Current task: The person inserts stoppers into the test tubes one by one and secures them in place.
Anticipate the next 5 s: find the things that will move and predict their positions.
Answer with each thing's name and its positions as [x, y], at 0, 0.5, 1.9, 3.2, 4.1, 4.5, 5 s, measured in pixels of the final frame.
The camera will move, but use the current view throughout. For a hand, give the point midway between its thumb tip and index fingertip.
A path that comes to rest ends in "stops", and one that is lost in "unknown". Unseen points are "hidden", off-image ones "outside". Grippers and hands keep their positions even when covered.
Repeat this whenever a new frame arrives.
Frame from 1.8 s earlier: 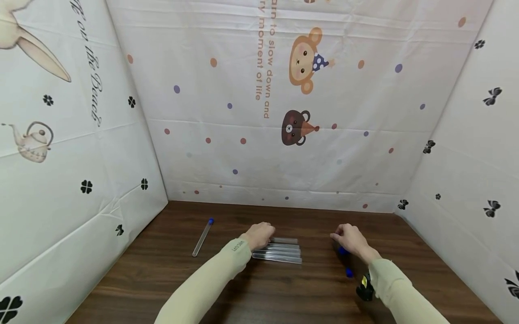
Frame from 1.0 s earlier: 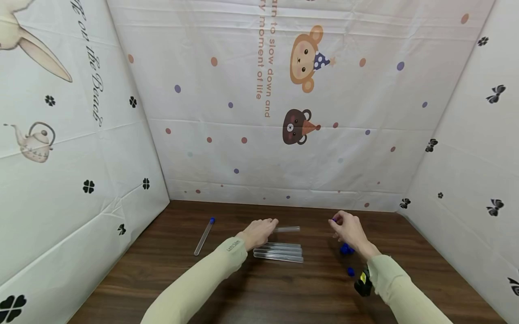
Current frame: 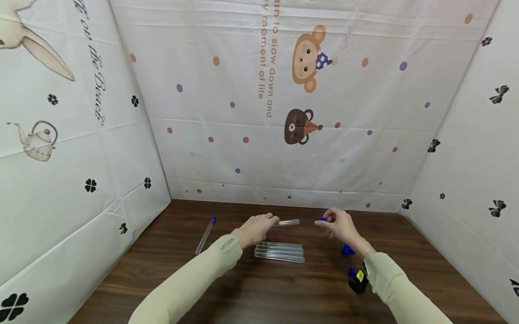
blue stopper: [324, 219] hidden [312, 221] [308, 225] stops
right hand: [324, 223] [322, 221] [315, 223] [312, 227] stops

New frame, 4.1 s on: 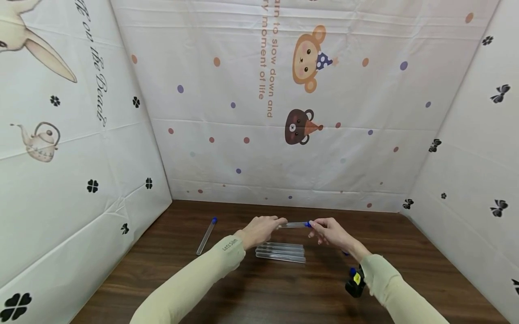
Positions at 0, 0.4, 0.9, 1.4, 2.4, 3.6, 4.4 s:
clear test tube: [286, 225] [286, 225] [286, 226] [287, 226] [289, 226] [289, 229] [276, 222]
blue stopper: [308, 224] [308, 225] [307, 226] [308, 226] [310, 225] [310, 227] [296, 216]
left hand: [281, 229] [280, 228] [279, 228] [280, 228] [284, 229] [284, 234] [270, 231]
right hand: [313, 229] [314, 229] [312, 230] [313, 229] [315, 228] [315, 230] [325, 224]

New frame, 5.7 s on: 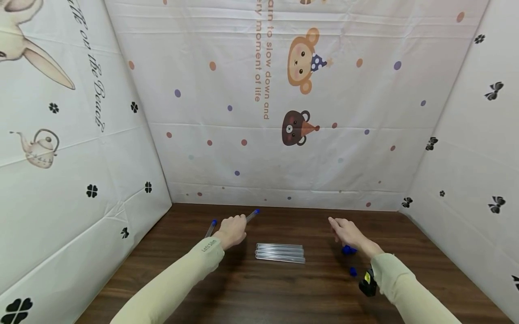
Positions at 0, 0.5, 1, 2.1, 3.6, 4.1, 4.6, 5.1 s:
clear test tube: [247, 220] [240, 219] [230, 221] [224, 226] hidden hidden hidden hidden
blue stopper: [257, 212] [243, 213] [232, 216] [226, 222] [224, 222] stops
left hand: [243, 229] [236, 233] [231, 240] [226, 244] [223, 244] stops

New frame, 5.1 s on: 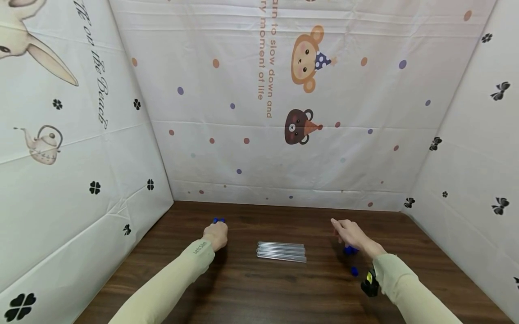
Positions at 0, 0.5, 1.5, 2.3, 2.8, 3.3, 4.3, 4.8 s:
clear test tube: [281, 244] [281, 244] [281, 244] [281, 244] [281, 244] [281, 244] [283, 238] [283, 231]
left hand: [222, 240] [227, 228] [273, 232] [276, 246] [276, 246] [277, 247] [277, 240] [280, 234]
right hand: [337, 230] [339, 230] [341, 230] [350, 251] [350, 253] [350, 255] [345, 248] [334, 240]

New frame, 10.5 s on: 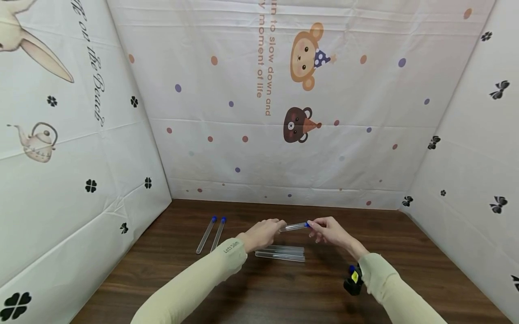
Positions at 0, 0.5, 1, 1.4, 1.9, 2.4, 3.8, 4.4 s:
clear test tube: [286, 229] [286, 229] [285, 229] [284, 229] [285, 230] [285, 229] [286, 229] [271, 222]
blue stopper: [308, 224] [307, 225] [306, 226] [306, 227] [306, 227] [307, 227] [307, 226] [288, 211]
left hand: [281, 235] [281, 234] [279, 234] [278, 235] [279, 236] [279, 237] [281, 236] [268, 231]

